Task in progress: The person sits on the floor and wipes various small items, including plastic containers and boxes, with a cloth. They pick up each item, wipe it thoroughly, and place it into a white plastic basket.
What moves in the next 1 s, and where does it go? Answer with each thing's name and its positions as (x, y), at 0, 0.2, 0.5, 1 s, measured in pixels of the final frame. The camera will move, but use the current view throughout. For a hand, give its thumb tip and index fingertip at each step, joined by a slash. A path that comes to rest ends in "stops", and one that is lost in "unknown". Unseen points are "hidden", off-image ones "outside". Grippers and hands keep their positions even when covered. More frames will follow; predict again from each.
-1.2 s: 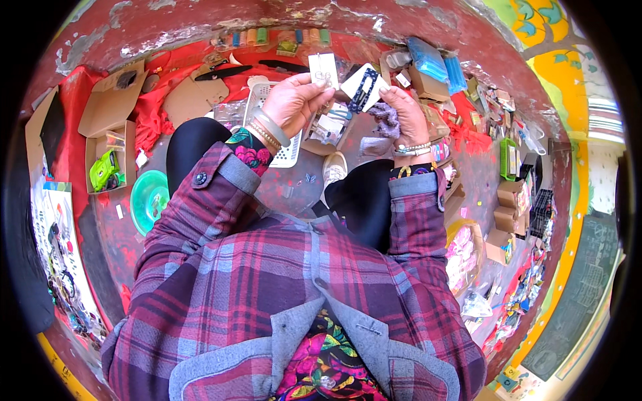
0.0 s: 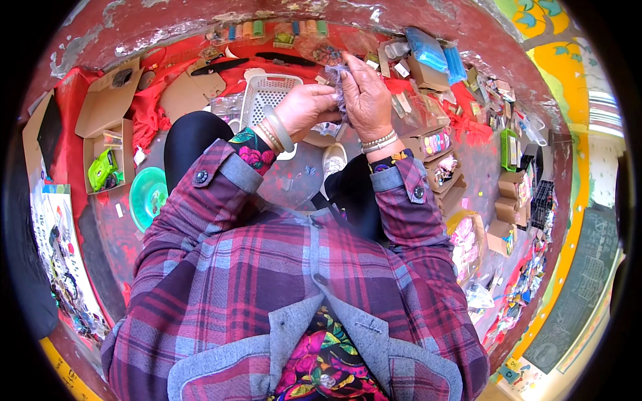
purple-grey cloth: (338, 85) (344, 83) (361, 96) (393, 98)
left hand: (337, 94)/(348, 96) (336, 98)/(346, 101) (335, 99)/(342, 104) (336, 104)/(342, 108)
right hand: (345, 74)/(347, 61) (352, 74)/(354, 63) (364, 75)/(363, 74) (405, 73)/(408, 68)

